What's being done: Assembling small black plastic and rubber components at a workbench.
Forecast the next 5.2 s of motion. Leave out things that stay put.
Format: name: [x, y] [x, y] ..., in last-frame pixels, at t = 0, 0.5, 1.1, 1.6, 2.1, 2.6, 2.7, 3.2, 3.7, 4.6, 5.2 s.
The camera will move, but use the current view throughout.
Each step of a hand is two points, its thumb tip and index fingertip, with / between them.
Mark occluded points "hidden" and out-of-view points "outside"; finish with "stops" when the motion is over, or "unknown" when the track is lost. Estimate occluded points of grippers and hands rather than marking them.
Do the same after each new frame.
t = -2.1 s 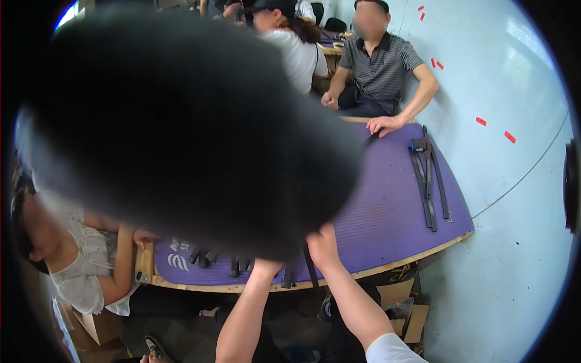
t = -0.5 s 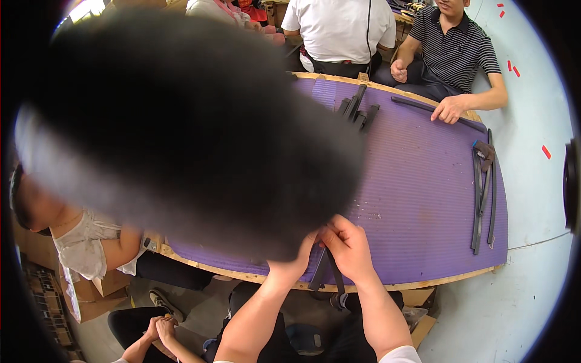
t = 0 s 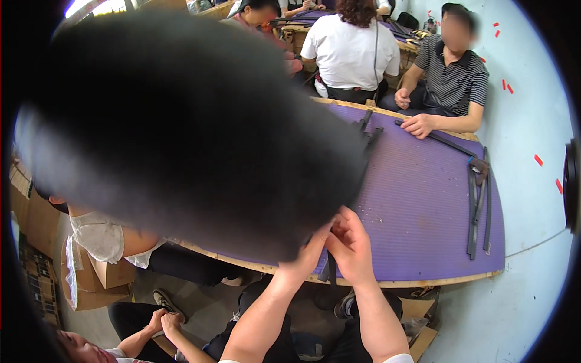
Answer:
black rubber strip with yellow backing: [331, 267] [341, 296] [351, 288] [349, 293] [348, 260] [335, 265] [334, 264] [326, 267] hidden hidden [401, 302]
left hand: [329, 225]/[319, 198] [336, 261]/[336, 248] [337, 282]/[340, 288] [339, 287]/[338, 285] [344, 265]/[340, 249] [342, 243]/[338, 240] [340, 238]/[337, 237] [320, 228]/[322, 224] [325, 231]/[325, 238] [346, 243]/[350, 246] [363, 234]/[367, 223]
right hand: [326, 235]/[333, 205] [342, 272]/[349, 244] [351, 287]/[356, 263] [350, 293]/[351, 275] [347, 270]/[349, 261] [341, 246]/[342, 235] [341, 242]/[341, 231] [330, 231]/[328, 225] [341, 247]/[343, 235] [363, 253]/[367, 239] [365, 305]/[361, 295]

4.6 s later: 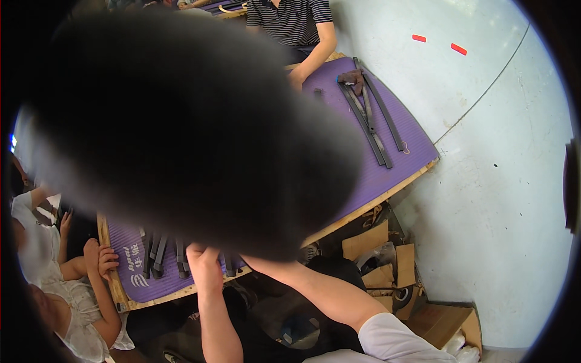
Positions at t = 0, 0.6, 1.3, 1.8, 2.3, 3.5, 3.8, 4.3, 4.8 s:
black rubber strip with yellow backing: hidden [292, 267] [265, 334] [255, 359] [249, 338] [262, 355] [266, 317] [237, 288] [233, 290]
black wiper blade: hidden hidden [313, 180] [235, 253] [223, 278] outside [198, 283] [196, 229] [200, 223]
left hand: [216, 234]/[224, 234] [229, 216]/[233, 203] [313, 225]/[300, 212] [229, 296]/[217, 282] [220, 325]/[204, 314] [177, 359]/[183, 325] [187, 294]/[199, 273] [213, 279]/[216, 265] [216, 276]/[213, 255]
right hand: [230, 236]/[225, 221] [231, 293]/[222, 285] [264, 319]/[249, 311] [269, 331]/[249, 324] [248, 305]/[244, 303] [260, 340]/[256, 337] [254, 300]/[258, 294] [231, 289]/[236, 283] [223, 294]/[227, 285]

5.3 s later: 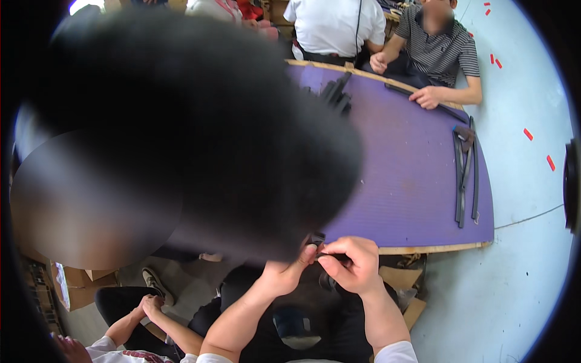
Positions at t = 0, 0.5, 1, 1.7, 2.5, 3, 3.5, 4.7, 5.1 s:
black rubber strip with yellow backing: [334, 258] [345, 258] [346, 257] [347, 258] [348, 254] [344, 251] [342, 260] [345, 258] [334, 256]
left hand: [313, 249]/[316, 221] [322, 260]/[327, 230] [322, 259]/[328, 229] [319, 259]/[327, 231] [319, 256]/[327, 232] [318, 253]/[319, 225] [306, 247]/[306, 232] [309, 248]/[322, 246] [307, 249]/[322, 243]
right hand: [320, 257]/[329, 254] [327, 256]/[339, 255] [330, 253]/[342, 254] [327, 254]/[341, 254] [328, 248]/[342, 250] [324, 248]/[334, 247] [317, 256]/[339, 260] [321, 260]/[343, 258] [311, 260]/[335, 258]

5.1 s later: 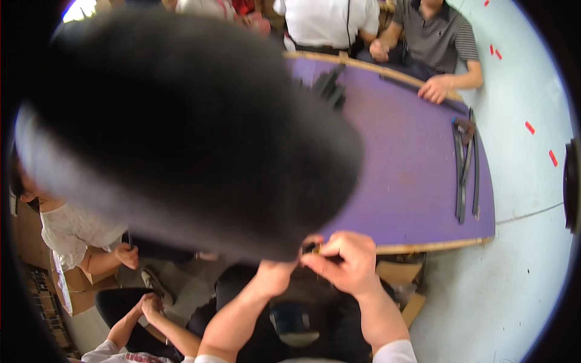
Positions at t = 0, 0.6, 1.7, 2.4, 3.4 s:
black rubber strip with yellow backing: [327, 254] [326, 261] [339, 254] stops
black wiper blade: [309, 248] [300, 219] [299, 253] [303, 255] [299, 236]
left hand: [298, 247]/[316, 240] [273, 243]/[296, 225] [285, 253]/[305, 253] [299, 272]/[304, 251] [287, 269]/[301, 238]
right hand: [303, 259]/[328, 256] [313, 266]/[344, 268] [321, 252]/[350, 259] [315, 256]/[345, 258] [330, 252]/[363, 256]

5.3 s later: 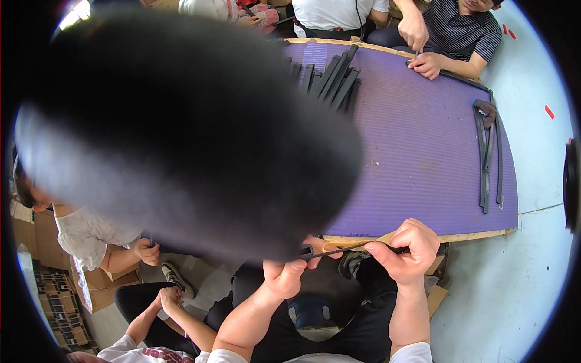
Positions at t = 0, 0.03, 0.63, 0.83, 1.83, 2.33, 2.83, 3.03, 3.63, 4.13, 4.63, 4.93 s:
black rubber strip with yellow backing: [356, 245] [356, 245] [352, 262] [353, 253] [355, 242] [347, 249] [345, 239] [345, 242] [386, 251] [378, 249] [369, 259] [374, 230]
black wiper blade: [307, 251] [307, 252] [298, 250] [301, 252] [305, 256] [321, 252] [323, 249] [324, 247] [323, 205] outside [296, 313] [347, 230]
left hand: [298, 265]/[306, 244] [297, 266]/[306, 245] [283, 264]/[296, 237] [288, 267]/[302, 242] [323, 262]/[307, 223] [336, 269]/[324, 216] [337, 265]/[326, 214] [336, 261]/[329, 214] [303, 273]/[305, 257] unknown
right hand: [362, 248]/[399, 249] [362, 248]/[399, 249] [355, 271]/[398, 271] [359, 256]/[400, 260] [348, 248]/[381, 240] [338, 254]/[348, 239] [338, 257]/[343, 249] [337, 257]/[343, 250] [394, 208]/[388, 212] [361, 245]/[365, 229] [349, 272]/[359, 250] [360, 234]/[370, 216]

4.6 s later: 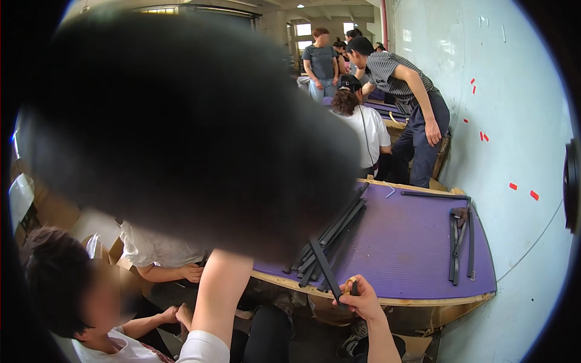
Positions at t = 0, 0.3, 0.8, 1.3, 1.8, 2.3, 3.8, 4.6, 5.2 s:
black rubber strip with yellow backing: [354, 290] [358, 275] [375, 294] [348, 294] [360, 289] [348, 289] [376, 319] [371, 305] [366, 293]
black wiper blade: [321, 260] [343, 270] [364, 268] [380, 266] [393, 264] [393, 264] [393, 264] [393, 264] hidden
left hand: [278, 142]/[287, 146] [350, 221]/[349, 217] [367, 218]/[366, 219] [375, 243]/[371, 230] [378, 244]/[376, 241] [329, 263]/[332, 274] [373, 325]/[371, 328] [347, 358]/[346, 359] [360, 299]/[363, 303]
right hand: [342, 296]/[349, 285] [350, 274]/[357, 268] [381, 268]/[380, 265] [355, 297]/[347, 295] [362, 296]/[357, 293] [349, 271]/[350, 266] [395, 234]/[396, 233] [384, 211]/[388, 210] [383, 262]/[383, 256]

